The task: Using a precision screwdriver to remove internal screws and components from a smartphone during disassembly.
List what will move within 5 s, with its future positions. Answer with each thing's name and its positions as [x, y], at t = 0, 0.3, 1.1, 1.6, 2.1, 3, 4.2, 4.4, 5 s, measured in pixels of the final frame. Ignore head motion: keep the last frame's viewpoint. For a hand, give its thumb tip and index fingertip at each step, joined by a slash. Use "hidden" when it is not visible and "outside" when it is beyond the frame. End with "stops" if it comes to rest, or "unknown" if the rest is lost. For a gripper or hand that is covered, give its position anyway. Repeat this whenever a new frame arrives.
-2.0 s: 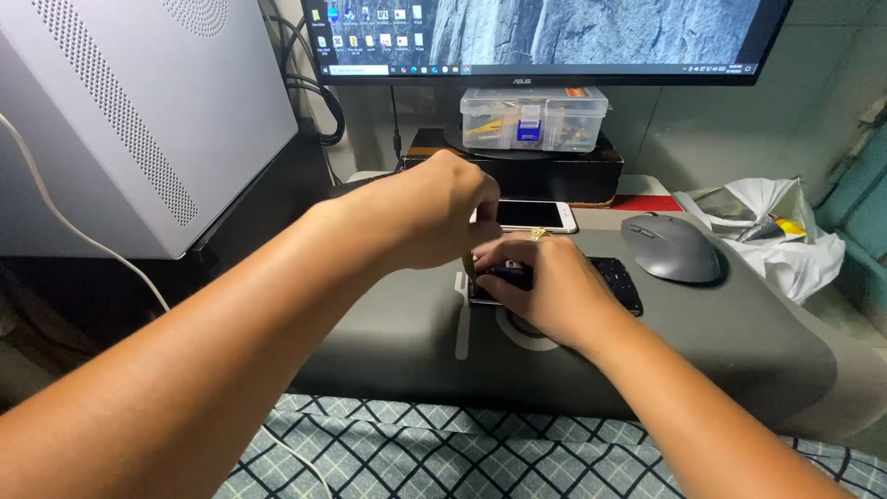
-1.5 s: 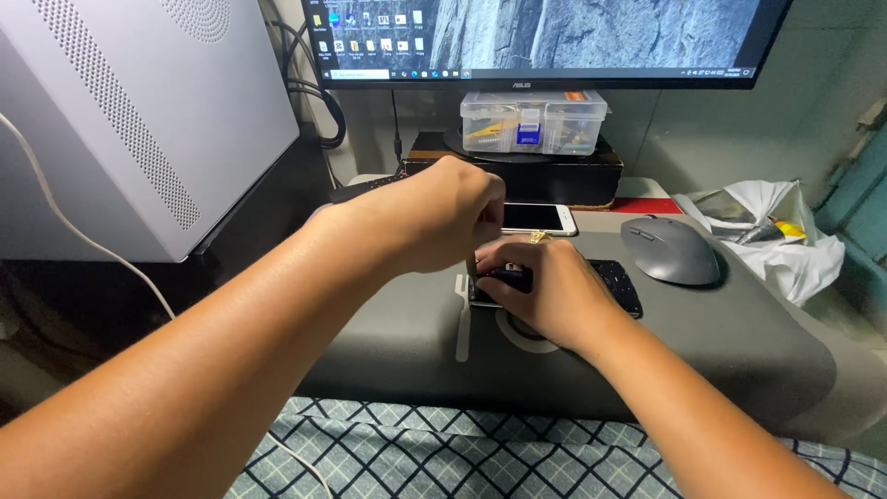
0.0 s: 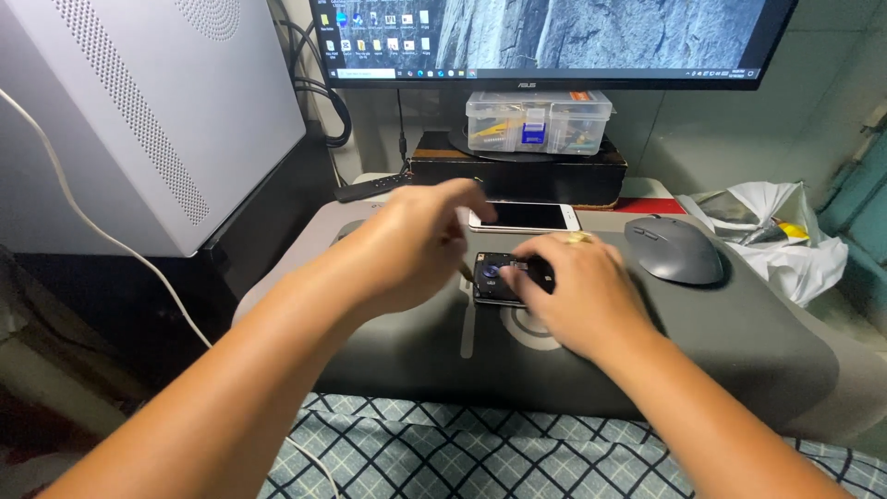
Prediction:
gold precision screwdriver: [466, 270] [378, 249] [388, 231] [450, 242] [480, 261] [468, 248] [458, 236] [460, 237] [467, 233]
left hand: [452, 245]/[483, 220] [355, 236]/[368, 211] [366, 215]/[373, 193] [432, 227]/[436, 201] [456, 243]/[463, 217] [451, 228]/[459, 199] [438, 203]/[459, 175] [439, 202]/[462, 174] [459, 200]/[483, 180]
right hand: [516, 273]/[516, 258] [506, 302]/[523, 262] [502, 309]/[514, 254] [518, 276]/[520, 251] [522, 280]/[524, 271] [520, 278]/[519, 259] [498, 298]/[513, 267] stops

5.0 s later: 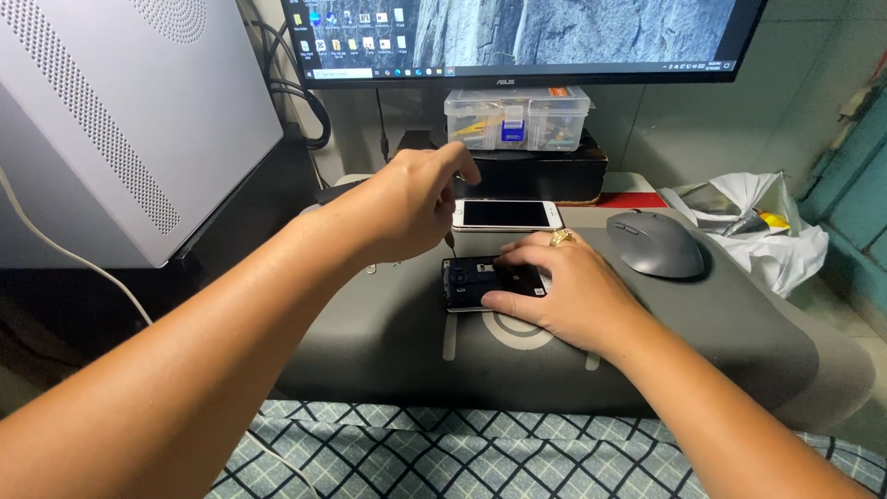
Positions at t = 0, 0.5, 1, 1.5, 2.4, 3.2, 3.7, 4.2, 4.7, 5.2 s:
gold precision screwdriver: [449, 236] [449, 234] [447, 236] [452, 237] [366, 228] [349, 233] [353, 243] [358, 243] [453, 264] [456, 270]
left hand: [439, 202]/[464, 181] [455, 190]/[463, 194] [451, 193]/[467, 196] [448, 207]/[474, 199] [342, 216]/[353, 191] [325, 212]/[331, 190] [332, 221]/[334, 196] [336, 222]/[336, 196] [427, 250]/[425, 228] [432, 253]/[428, 234]
right hand: [483, 299]/[497, 267] [485, 299]/[499, 269] [485, 301]/[498, 268] [485, 299]/[497, 269] [486, 305]/[499, 265] [492, 287]/[498, 265] [494, 284]/[499, 264] [499, 278]/[501, 259] [508, 279]/[502, 261] [507, 281]/[505, 276]

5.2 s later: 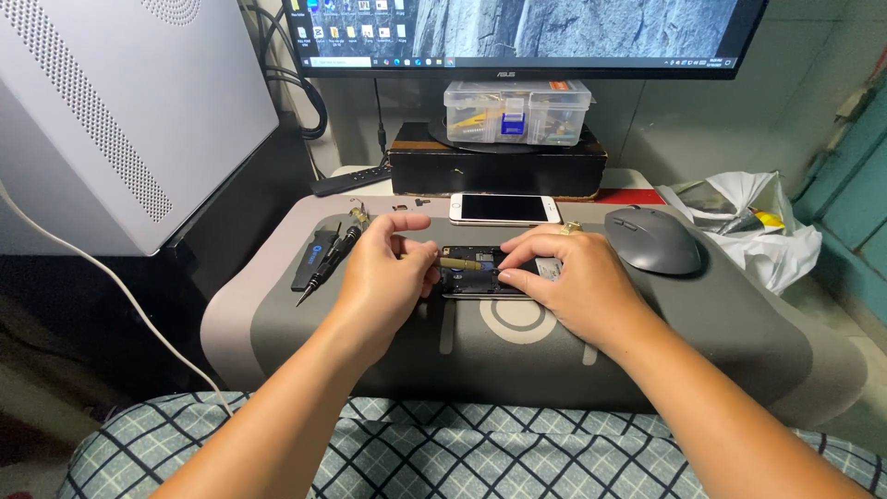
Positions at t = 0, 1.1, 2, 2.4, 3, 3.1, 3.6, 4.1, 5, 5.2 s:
gold precision screwdriver: [455, 263] [472, 251] [499, 264] [499, 266] [496, 266] [485, 263] [432, 250] [384, 237] [350, 247] [357, 246]
left hand: [431, 246]/[426, 226] [460, 217]/[482, 183] [510, 217]/[529, 210] [509, 218]/[528, 218] [496, 219]/[520, 216] [509, 228]/[539, 211] [500, 233]/[530, 214] [353, 217]/[362, 193] [321, 230]/[323, 210] [334, 228]/[336, 208]
right hand: [506, 275]/[504, 270] [514, 276]/[506, 265] [508, 273]/[504, 266] [503, 271]/[499, 267] [505, 274]/[496, 262] [499, 274]/[497, 260] [501, 276]/[496, 263] [508, 274]/[497, 263] [490, 303]/[486, 264] [493, 298]/[487, 262]

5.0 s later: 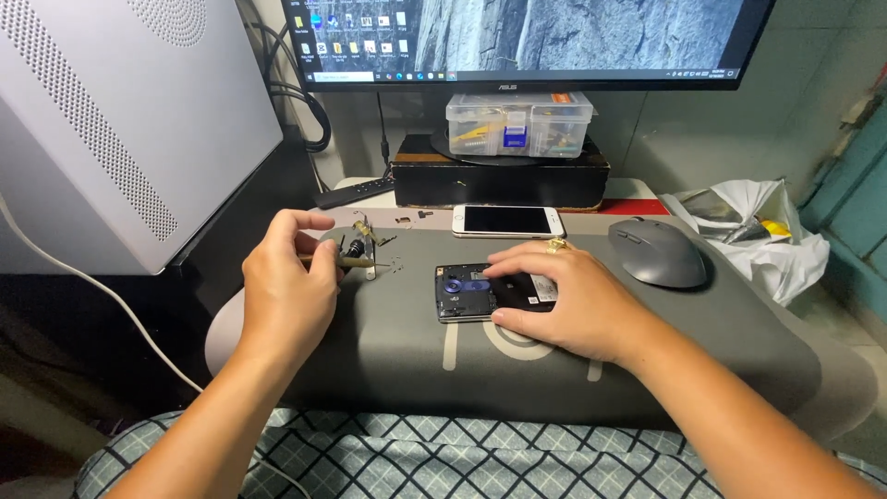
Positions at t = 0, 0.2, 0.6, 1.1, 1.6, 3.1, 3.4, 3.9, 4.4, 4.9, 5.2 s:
gold precision screwdriver: [353, 262] [361, 261] [368, 257] [462, 271] [463, 276] [461, 239] [468, 241] [478, 245] stops
left hand: [324, 246]/[327, 225] [337, 243]/[340, 223] [344, 240]/[342, 217] [436, 253]/[436, 234] [439, 256]/[439, 237] [449, 203]/[464, 179] [461, 205]/[476, 180] [477, 210]/[497, 186] [499, 214]/[512, 209] [494, 205]/[507, 203] [496, 199]/[506, 201]
right hand: [493, 318]/[489, 278] [496, 313]/[490, 276] [505, 292]/[496, 271] [508, 288]/[508, 273] [510, 291]/[513, 285] [487, 314]/[504, 279] [481, 320]/[496, 278] stops

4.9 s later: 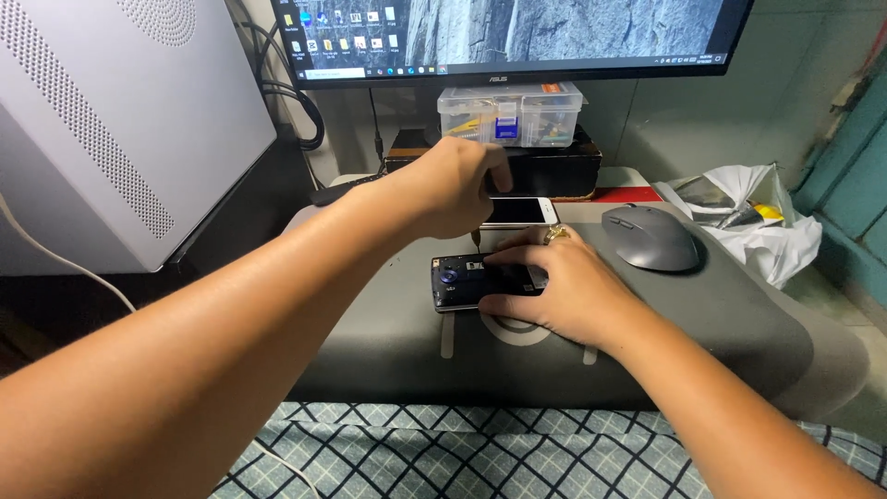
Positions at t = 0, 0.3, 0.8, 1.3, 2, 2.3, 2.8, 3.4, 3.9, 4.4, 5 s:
gold precision screwdriver: [475, 237] [475, 234] [475, 237] [358, 267] [352, 257] [362, 247] [455, 261] [454, 262] [455, 265] [454, 281] [398, 289]
left hand: [486, 195]/[499, 193] [488, 189]/[497, 191] [486, 203]/[498, 194] [332, 251]/[334, 235] [330, 236]/[332, 221] [337, 228]/[337, 210] [430, 244]/[433, 222] [430, 244]/[430, 225] [432, 247]/[433, 228] [433, 263]/[435, 242] [378, 275]/[375, 255]
right hand: [477, 306]/[490, 264] [477, 307]/[490, 266] [478, 306]/[491, 264] [476, 302]/[482, 265] [481, 304]/[485, 261] [495, 279]/[494, 255] [498, 281]/[499, 264] [498, 277]/[502, 272] [501, 279]/[505, 277] [499, 286]/[501, 282] [502, 282]/[505, 274]

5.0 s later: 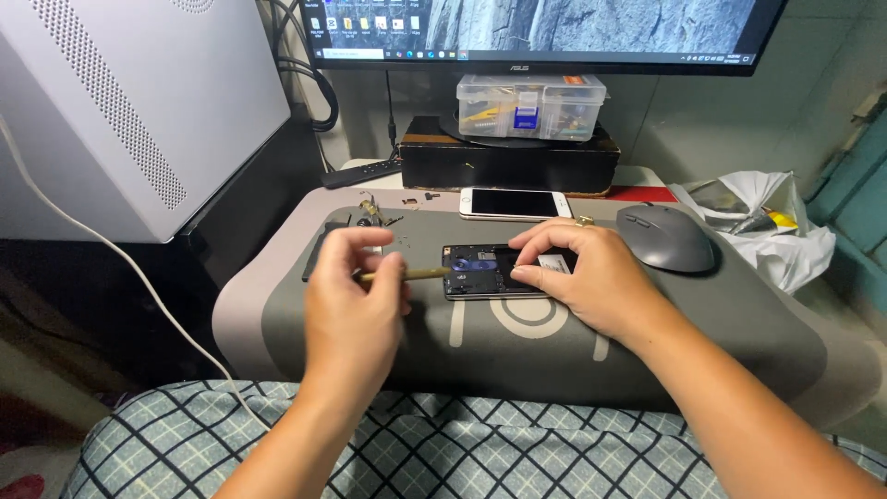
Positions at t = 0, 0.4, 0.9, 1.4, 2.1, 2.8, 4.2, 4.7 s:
gold precision screwdriver: [412, 274] [468, 253] [469, 255] [470, 258] [445, 222] [483, 241] [501, 249] [499, 248]
left hand: [392, 259]/[390, 239] [446, 233]/[444, 214] [446, 235]/[445, 217] [450, 236]/[449, 219] [433, 192]/[447, 165] [476, 206]/[495, 180] [513, 199]/[530, 195] [511, 202]/[530, 198]
right hand: [517, 274]/[520, 266] [519, 273]/[522, 265] [518, 273]/[521, 265] [518, 277]/[522, 268] [494, 296]/[504, 260] stops

